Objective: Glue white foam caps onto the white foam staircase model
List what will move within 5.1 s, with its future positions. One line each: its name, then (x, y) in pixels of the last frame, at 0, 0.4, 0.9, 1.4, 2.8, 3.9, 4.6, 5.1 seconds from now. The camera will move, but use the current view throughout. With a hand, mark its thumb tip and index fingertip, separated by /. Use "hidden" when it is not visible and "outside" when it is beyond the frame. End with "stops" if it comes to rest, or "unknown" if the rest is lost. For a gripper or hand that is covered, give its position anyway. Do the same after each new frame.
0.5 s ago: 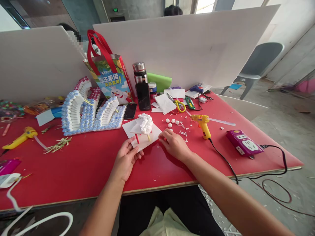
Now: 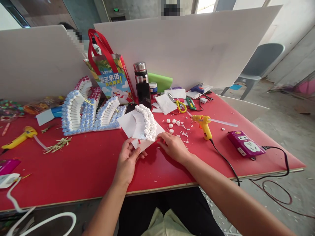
left hand: (143, 147)/(136, 140) (144, 147)/(139, 139) (145, 146)/(137, 138) (144, 146)/(137, 138) (156, 156)/(156, 146) (153, 160)/(152, 163) (149, 155)/(149, 150) (166, 153)/(169, 152)
right hand: (159, 142)/(158, 140) (162, 142)/(161, 144) (161, 146)/(161, 146) (160, 147)/(160, 146) (159, 144)/(158, 145) (189, 136)/(191, 140) (200, 142)/(197, 142) (203, 141)/(205, 150)

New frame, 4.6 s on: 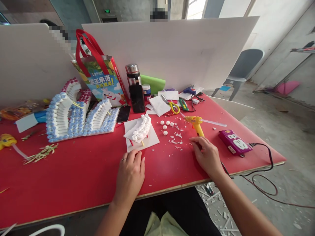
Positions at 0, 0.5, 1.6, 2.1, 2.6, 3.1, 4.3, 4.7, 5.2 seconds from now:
yellow hot glue gun: (196, 123) (196, 123) (196, 122) (196, 122) (194, 123) (188, 121) (186, 123) (187, 122) (189, 122)
white foam cap: (165, 133) (165, 133) (164, 127) (162, 152) (161, 156) (171, 140) (172, 143) (179, 149) (169, 136)
left hand: (143, 158)/(144, 153) (161, 156)/(163, 155) (162, 138)/(167, 137) (165, 153)/(167, 151) (163, 156)/(164, 154) (173, 141)/(172, 139) (175, 143)/(174, 141) (183, 150)/(183, 148) (170, 137)/(169, 135)
right hand: (194, 143)/(191, 143) (196, 141)/(198, 151) (195, 131)/(198, 127) (190, 127)/(197, 132) (186, 125)/(186, 130) (181, 121)/(179, 129) (181, 123)/(179, 130) (182, 123)/(179, 129) (183, 122)/(181, 128)

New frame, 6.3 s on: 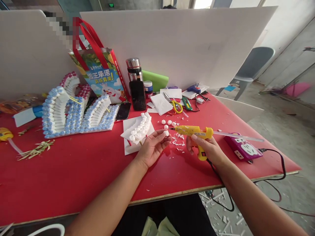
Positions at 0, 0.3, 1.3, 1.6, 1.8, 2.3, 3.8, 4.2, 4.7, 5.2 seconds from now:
yellow hot glue gun: (198, 134) (202, 130) (197, 133) (196, 134) (195, 135) (195, 135) (195, 135) (195, 134) (200, 130) (173, 122)
white foam cap: (166, 133) (169, 136) (166, 133) (166, 133) (166, 132) (166, 132) (165, 132) (165, 132) (158, 162) (117, 156)
left hand: (166, 135)/(166, 131) (172, 139)/(171, 134) (168, 135)/(168, 129) (168, 134)/(166, 131) (168, 134)/(165, 131) (167, 135)/(166, 130) (166, 133)/(163, 131) (166, 133)/(164, 131) (160, 162)/(159, 159) (117, 157)/(116, 153)
right hand: (193, 136)/(191, 146) (196, 130)/(193, 139) (191, 135)/(191, 145) (188, 137)/(190, 150) (187, 138)/(191, 150) (187, 138)/(192, 151) (186, 140)/(195, 152) (187, 137)/(194, 149) (194, 129)/(190, 138) (167, 119)/(165, 128)

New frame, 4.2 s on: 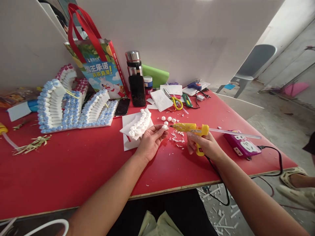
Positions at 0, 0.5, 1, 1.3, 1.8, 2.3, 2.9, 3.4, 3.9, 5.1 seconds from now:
yellow hot glue gun: (196, 130) (201, 126) (173, 118) (171, 122) stops
white foam cap: (165, 128) (157, 158) (115, 152) (117, 148) (119, 148) (119, 149) (122, 150) stops
left hand: (166, 129)/(164, 127) (159, 157)/(158, 155) (116, 152)/(115, 149) (118, 148)/(117, 145) (120, 150)/(120, 147) (119, 151)/(119, 150) (123, 150)/(121, 152) (125, 150)/(123, 149) (121, 153)/(125, 146) (119, 153)/(122, 146)
right hand: (187, 133)/(194, 145) (194, 125)/(190, 135) (167, 115)/(165, 124) (166, 120)/(165, 128) stops

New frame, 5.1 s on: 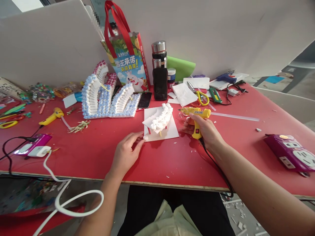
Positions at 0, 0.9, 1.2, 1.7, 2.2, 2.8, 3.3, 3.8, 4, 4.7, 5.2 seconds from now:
yellow hot glue gun: (198, 115) (197, 115) (197, 116) (197, 115) (199, 115) (199, 114) (197, 115) (230, 86) (226, 99) (231, 101) (237, 122)
white foam cap: hidden hidden hidden hidden hidden hidden hidden (191, 118) (191, 118) (203, 130) (194, 131)
left hand: (142, 141)/(144, 135) (145, 141)/(145, 134) (143, 141)/(147, 136) (144, 141)/(148, 136) (145, 144)/(141, 130) (145, 141)/(143, 129) (145, 141)/(141, 127) (169, 149)/(173, 145) (187, 126)/(193, 122) (203, 131)/(199, 129) (192, 134)/(193, 128)
right hand: (189, 114)/(189, 121) (189, 114)/(189, 121) (190, 114)/(189, 121) (190, 114)/(189, 121) (192, 113)/(191, 120) (192, 113)/(192, 120) (190, 114)/(189, 122) (224, 86)/(216, 96) (220, 96)/(214, 103) (224, 98)/(216, 108) (229, 123)/(220, 132)

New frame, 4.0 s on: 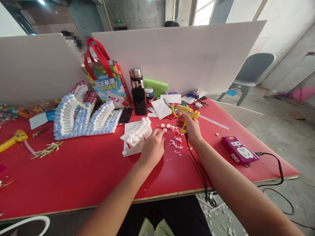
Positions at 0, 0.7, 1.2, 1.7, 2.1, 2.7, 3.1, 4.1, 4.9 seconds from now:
yellow hot glue gun: (188, 115) (190, 117) (195, 133) (193, 137) (190, 138) stops
white foam cap: (165, 130) (172, 141) (165, 143) (162, 136) stops
left hand: (162, 139)/(167, 135) (173, 142)/(171, 140) (165, 146)/(166, 140) (162, 139)/(161, 134) stops
right hand: (183, 113)/(180, 118) (185, 115)/(181, 122) (190, 134)/(186, 141) (186, 138)/(187, 149) (184, 140)/(189, 154) (183, 141)/(189, 153) (182, 141)/(190, 152) (184, 141)/(181, 147) (183, 142)/(186, 154)

